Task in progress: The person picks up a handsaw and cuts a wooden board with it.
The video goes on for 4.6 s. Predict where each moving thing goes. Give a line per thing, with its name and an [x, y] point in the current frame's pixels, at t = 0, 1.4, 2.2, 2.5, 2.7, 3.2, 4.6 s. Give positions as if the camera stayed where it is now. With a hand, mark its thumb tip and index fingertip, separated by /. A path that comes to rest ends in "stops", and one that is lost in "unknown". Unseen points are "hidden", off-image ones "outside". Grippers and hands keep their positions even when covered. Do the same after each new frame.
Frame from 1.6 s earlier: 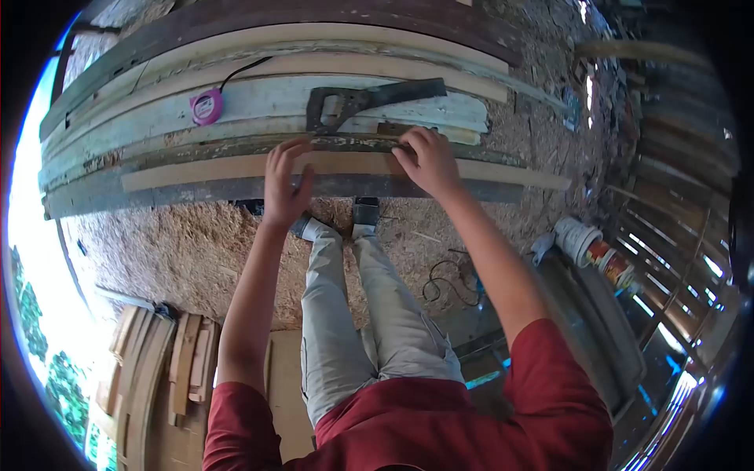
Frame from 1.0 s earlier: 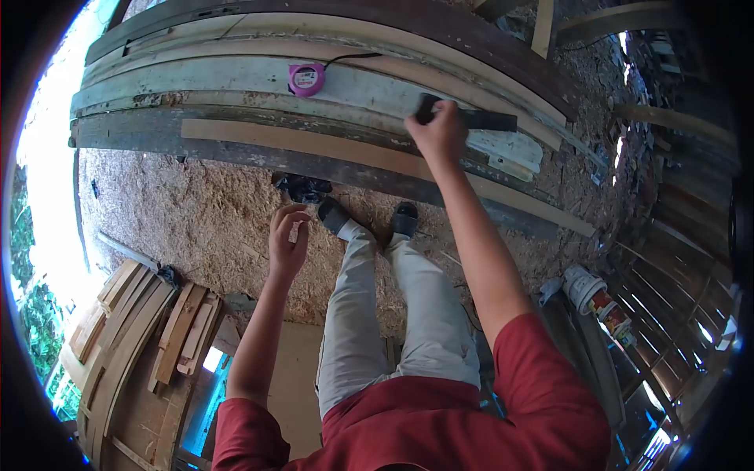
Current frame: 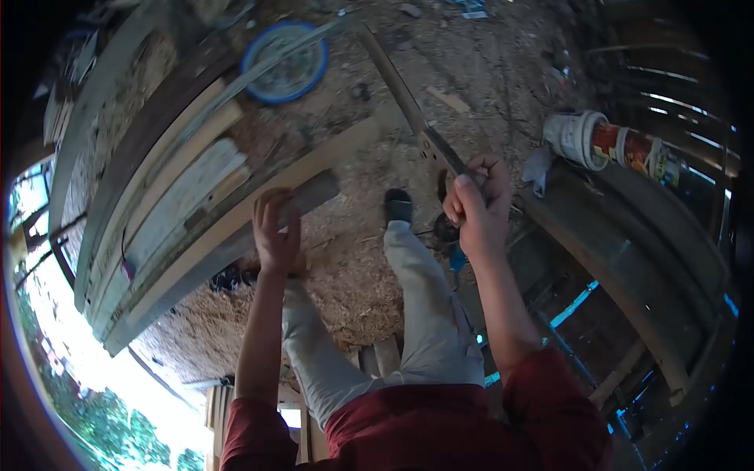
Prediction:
handsaw with dark handle: [418, 124] [430, 145] [426, 150] [425, 151] [420, 149] [419, 155] [414, 142]
long tan wooden strip: [242, 215] [304, 179] [299, 180] stops
left hand: [294, 209]/[289, 194] [389, 136]/[373, 113] [384, 138]/[369, 116] [385, 139]/[370, 117] [382, 140]/[367, 117] [386, 140]/[368, 119] [389, 138]/[371, 118]
right hand: [457, 173]/[466, 165] [447, 185]/[447, 160] [447, 189]/[445, 166] [449, 192]/[446, 169] [444, 192]/[441, 169] [444, 203]/[442, 179] [434, 178]/[433, 156]

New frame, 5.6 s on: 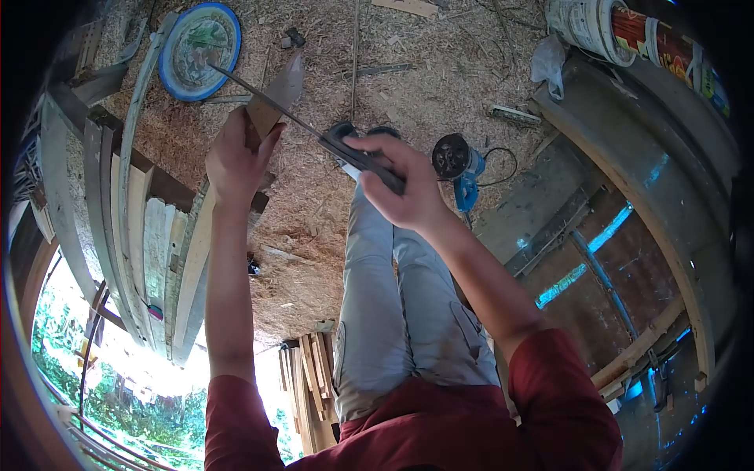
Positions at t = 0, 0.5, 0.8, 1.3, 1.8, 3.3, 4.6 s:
handsaw with dark handle: [313, 132] [325, 140] [324, 141] [315, 136] [330, 138] [239, 118] [160, 251]
long tan wooden strip: [201, 230] [201, 228] [198, 228] [196, 233] [190, 236] [225, 290] [238, 286]
left hand: [281, 128]/[250, 111] [282, 127]/[252, 111] [280, 128]/[252, 111] [280, 127]/[252, 109] [251, 113]/[232, 99] [252, 301]/[192, 248] [195, 338]/[203, 315]
right hand: [364, 174]/[350, 141] [378, 187]/[364, 154] [375, 192]/[363, 160] [364, 185]/[352, 152] [383, 186]/[370, 157] [357, 194]/[337, 156] [222, 301]/[202, 298]

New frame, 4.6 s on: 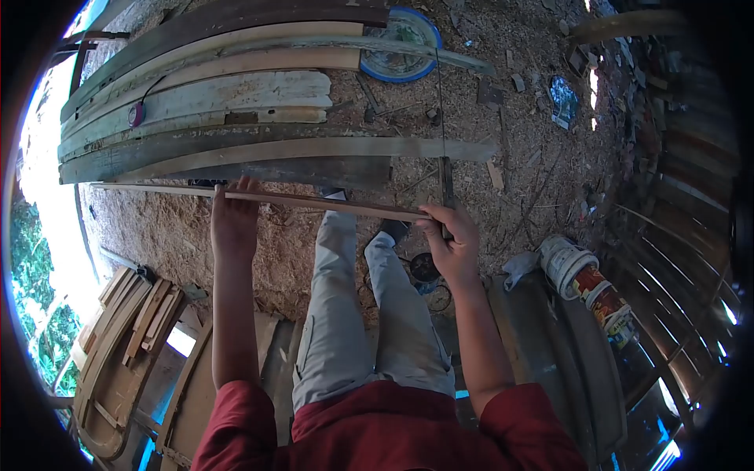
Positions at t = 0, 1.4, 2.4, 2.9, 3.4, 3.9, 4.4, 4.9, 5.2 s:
handsaw with dark handle: [445, 165] [304, 20] [397, 72] [480, 156] [464, 189] [448, 208] [422, 225] [403, 218] [400, 210]
long tan wooden strip: [253, 197] [169, 90] [208, 54] stops
long pale wooden strip: [295, 148] [295, 148] [295, 148] [282, 153] [252, 147] [263, 147] [255, 153] [262, 151] [253, 150]
left hand: [217, 189]/[235, 182] [159, 82]/[162, 72] [265, 94]/[256, 71] [336, 163]/[348, 137] [280, 157]/[290, 135] [366, 167]/[380, 137] [387, 157]/[391, 138] [392, 131]/[386, 110] [388, 127]/[383, 107]
right hand: [418, 220]/[423, 207] [287, 65]/[300, 52] [383, 123]/[382, 114] [453, 199]/[458, 190] [437, 232]/[443, 225] [426, 255]/[433, 245] [405, 269]/[414, 258] [385, 257]/[404, 237] [376, 257]/[398, 234]

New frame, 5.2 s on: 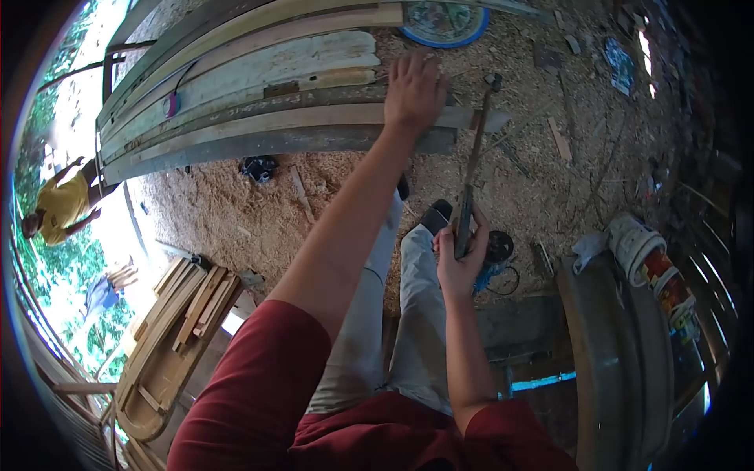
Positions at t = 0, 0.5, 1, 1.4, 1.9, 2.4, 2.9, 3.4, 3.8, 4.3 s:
handsaw with dark handle: [470, 174] [476, 168] [466, 160] [473, 168] [470, 170] [493, 172] [484, 170] [481, 162] [482, 166] [484, 152]
long pale wooden strip: [295, 118] [274, 118] [274, 116] [274, 120] [270, 121] [294, 118] [308, 116] [311, 115] [314, 113] [308, 112]
left hand: [447, 78]/[438, 58] [447, 76]/[431, 60] [447, 78]/[432, 64] [446, 78]/[431, 69] [447, 77]/[430, 68] [441, 79]/[431, 69] [450, 66]/[414, 57] [447, 68]/[428, 77] [448, 69]/[429, 74] [446, 75]/[429, 82]
right hand: [444, 231]/[469, 204] [457, 228]/[476, 203] [455, 220]/[477, 194] [467, 228]/[478, 204] [459, 225]/[477, 203] [476, 223]/[493, 200] [476, 222]/[492, 196] [474, 211]/[491, 185] [477, 214]/[491, 191] [485, 208]/[496, 186]

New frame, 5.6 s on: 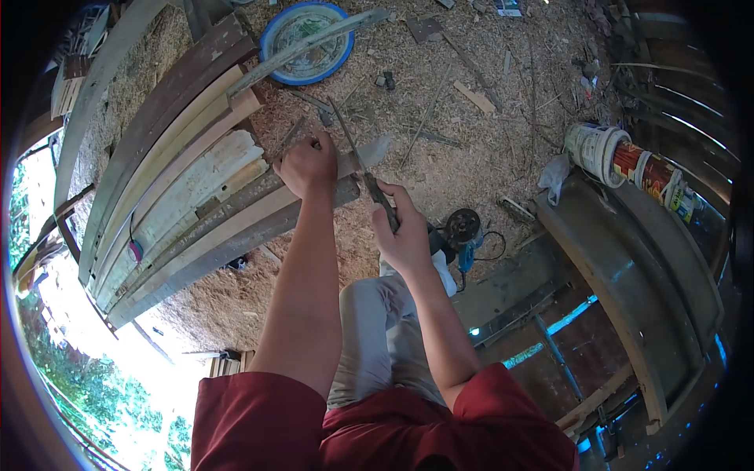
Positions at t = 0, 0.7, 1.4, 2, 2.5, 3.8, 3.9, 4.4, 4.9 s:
handsaw with dark handle: [362, 166] [366, 190] [377, 204] [362, 167] [371, 186] [380, 202] [377, 197] [365, 178] [362, 169]
right hand: [376, 210]/[380, 187] [381, 232]/[386, 206] [394, 243]/[396, 219] [377, 211]/[379, 189] [383, 230]/[389, 204] [395, 248]/[399, 220] [393, 243]/[396, 215] [383, 220]/[386, 192] [377, 208]/[380, 183]

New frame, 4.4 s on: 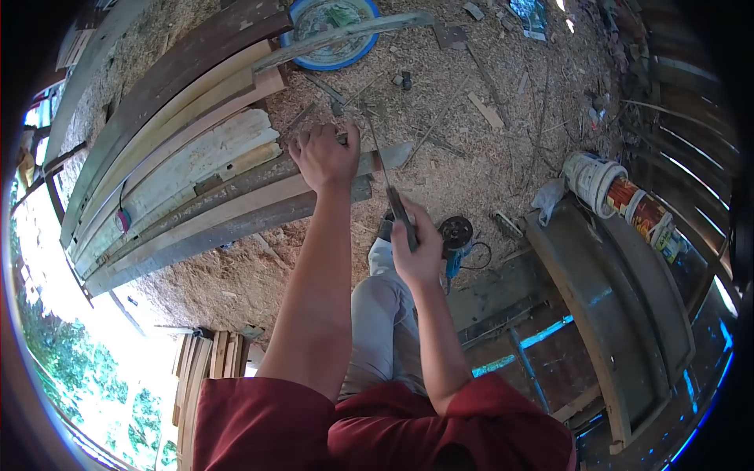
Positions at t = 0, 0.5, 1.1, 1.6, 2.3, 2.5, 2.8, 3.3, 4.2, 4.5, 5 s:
handsaw with dark handle: [388, 183] [385, 173] [396, 203] [393, 201] [393, 196] [390, 183] [396, 198] [393, 195] [385, 164] [405, 154] [389, 181]
right hand: [400, 227]/[406, 199] [395, 214]/[400, 189] [408, 257]/[415, 232] [406, 249]/[414, 223] [408, 249]/[413, 224] [402, 225]/[406, 199] [405, 249]/[412, 224] [402, 244]/[411, 219] [393, 211]/[399, 188] [416, 212]/[423, 183] [397, 230]/[405, 205]

